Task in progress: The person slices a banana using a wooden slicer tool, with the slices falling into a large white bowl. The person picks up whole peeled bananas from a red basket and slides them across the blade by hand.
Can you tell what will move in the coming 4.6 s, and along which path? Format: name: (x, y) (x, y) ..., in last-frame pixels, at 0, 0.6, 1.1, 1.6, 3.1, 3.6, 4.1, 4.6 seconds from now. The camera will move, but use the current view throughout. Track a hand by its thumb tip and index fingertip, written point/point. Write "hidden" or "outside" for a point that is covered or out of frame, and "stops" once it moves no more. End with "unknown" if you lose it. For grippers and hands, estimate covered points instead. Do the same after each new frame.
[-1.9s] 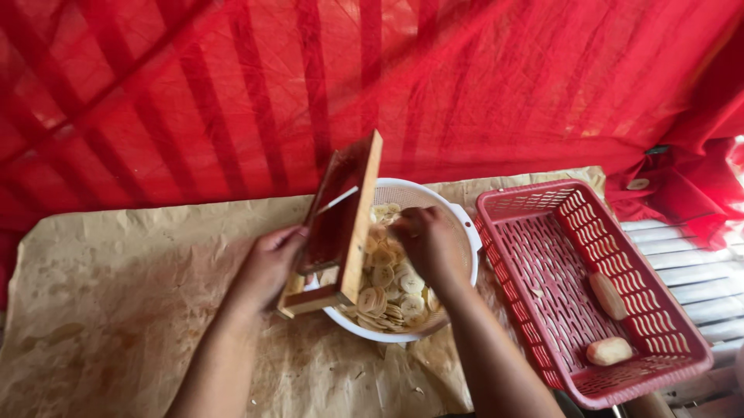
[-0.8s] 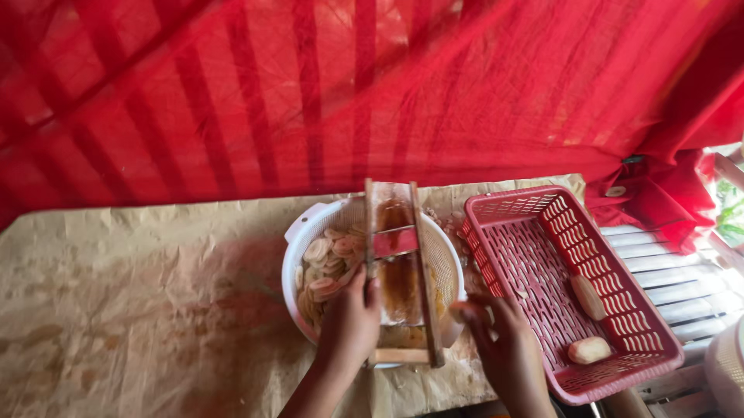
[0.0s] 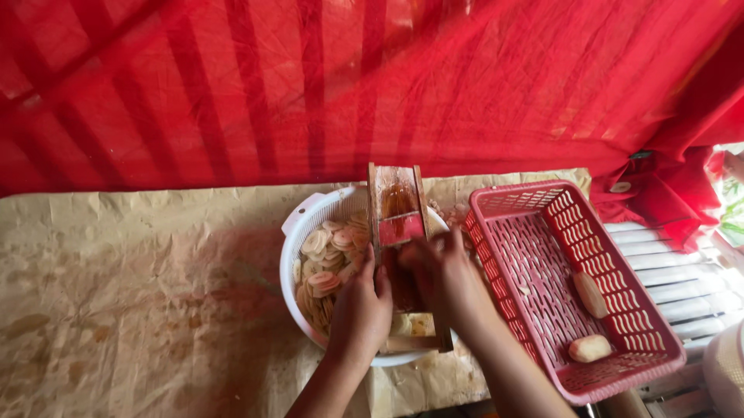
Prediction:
peeled banana: (406, 254) (399, 267) (407, 234) (400, 210) (401, 247) (406, 279) (407, 279) (402, 260)
right hand: (417, 266)/(413, 247) (408, 277)/(410, 261) (408, 238)/(413, 226) (400, 210)/(407, 198) (410, 254)/(403, 242) (414, 287)/(412, 268) (412, 286)/(410, 273) (411, 268)/(408, 252)

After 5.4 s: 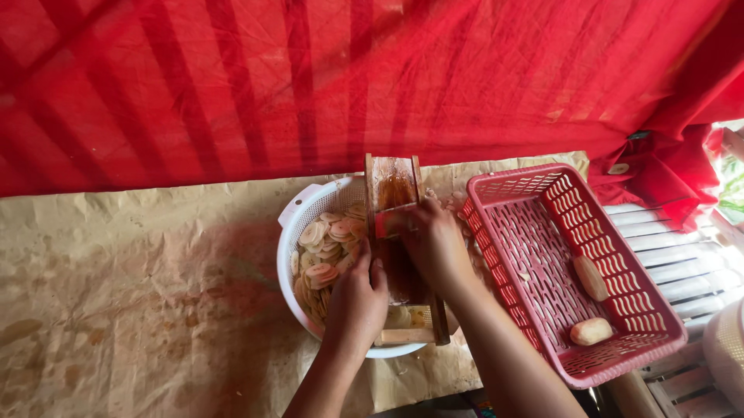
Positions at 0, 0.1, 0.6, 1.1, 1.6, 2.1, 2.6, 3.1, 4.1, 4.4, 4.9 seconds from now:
peeled banana: (394, 222) (393, 188) (393, 220) (394, 258) (398, 266) (398, 261) (400, 229) (405, 210) (404, 229) (399, 270) (403, 230)
right hand: (403, 229)/(395, 218) (396, 195)/(390, 190) (402, 227)/(393, 218) (403, 268)/(397, 252) (404, 277)/(399, 257) (405, 267)/(400, 249) (404, 236)/(400, 221) (401, 217)/(404, 199) (402, 232)/(405, 210) (405, 280)/(401, 255) (401, 230)/(406, 210)

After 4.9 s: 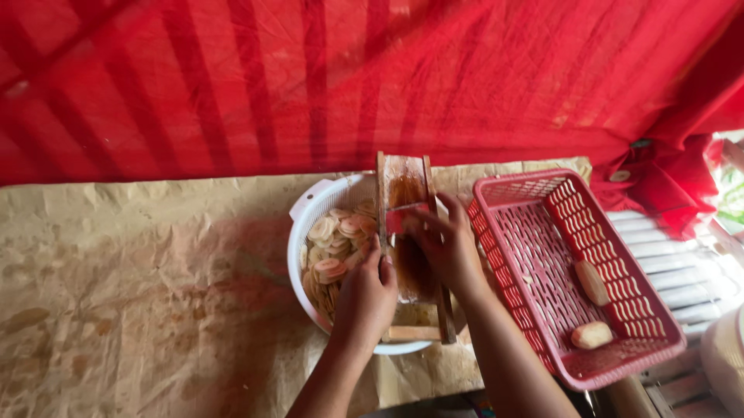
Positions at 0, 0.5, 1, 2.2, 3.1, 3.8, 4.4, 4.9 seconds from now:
peeled banana: (412, 224) (416, 207) (404, 260) (442, 246) (418, 239) (419, 207) (408, 228) (412, 206)
left hand: (385, 258)/(372, 233) (388, 258)/(377, 233) (389, 259)/(375, 233) (406, 298)/(415, 275) (390, 233)/(386, 233) (393, 245)/(377, 221) (391, 241)/(377, 222) (397, 254)/(374, 223)
right hand: (409, 224)/(414, 204) (416, 213)/(417, 194) (415, 270)/(410, 250) (443, 254)/(439, 233) (422, 249)/(422, 228) (417, 210)/(422, 194) (411, 236)/(412, 218) (415, 211)/(415, 190)

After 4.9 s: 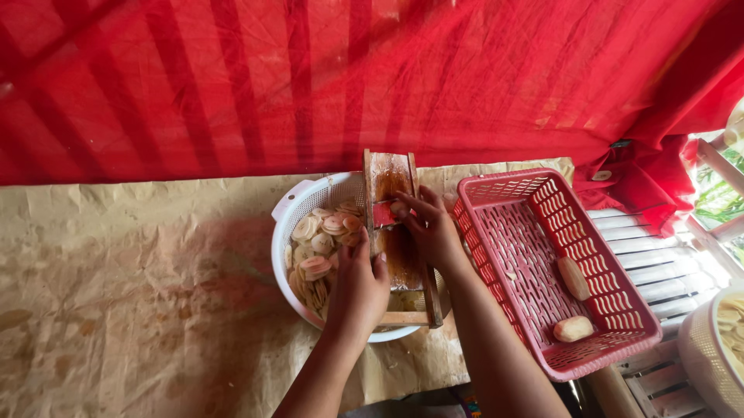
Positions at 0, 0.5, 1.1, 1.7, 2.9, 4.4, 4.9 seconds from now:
peeled banana: (399, 209) (387, 246) (417, 247) (409, 242) (410, 211) (401, 209) (392, 227)
left hand: (384, 255)/(361, 225) (378, 256)/(362, 230) (396, 259)/(388, 224) (403, 250)/(401, 242) (382, 261)/(363, 227) stops
right hand: (401, 214)/(401, 193) (388, 255)/(387, 239) (418, 253)/(412, 241) (426, 241)/(415, 228) (404, 216)/(410, 205) (406, 213)/(408, 196) (398, 228)/(401, 211)

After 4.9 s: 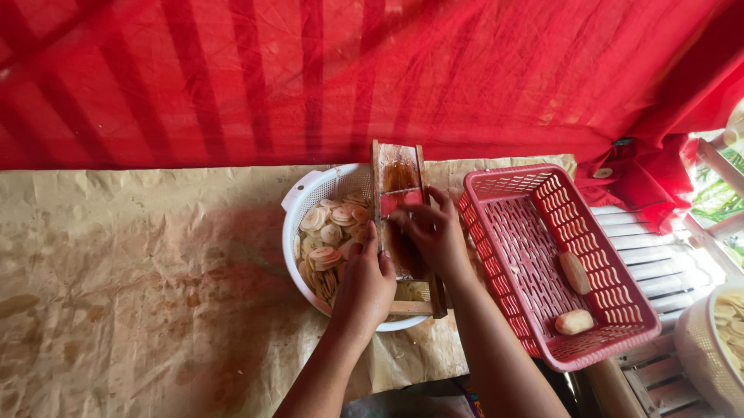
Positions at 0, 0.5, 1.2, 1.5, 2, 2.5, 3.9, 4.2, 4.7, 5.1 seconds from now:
peeled banana: (399, 217) (405, 208) (409, 193) (394, 231) (399, 219) (401, 225) (409, 222) (412, 210) (411, 218) (412, 210)
right hand: (405, 218)/(408, 201) (404, 211)/(408, 200) (409, 195)/(414, 182) (397, 234)/(401, 219) (400, 221)/(403, 211) (406, 230)/(406, 213) (410, 228)/(410, 210) (412, 210)/(413, 194) (411, 223)/(412, 208) (410, 210)/(413, 198)

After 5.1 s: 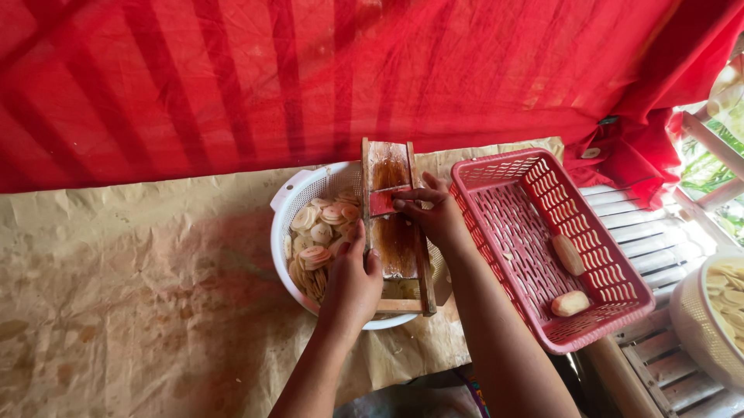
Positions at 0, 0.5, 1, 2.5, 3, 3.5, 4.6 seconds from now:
peeled banana: (570, 303) (570, 303) (570, 303) hidden (509, 239) (409, 162) (397, 201)
right hand: (398, 205)/(400, 192) (394, 212)/(398, 203) (399, 217)/(403, 209) (541, 304)/(563, 281) (504, 251)/(509, 218) (404, 180)/(412, 139) (395, 214)/(402, 180)

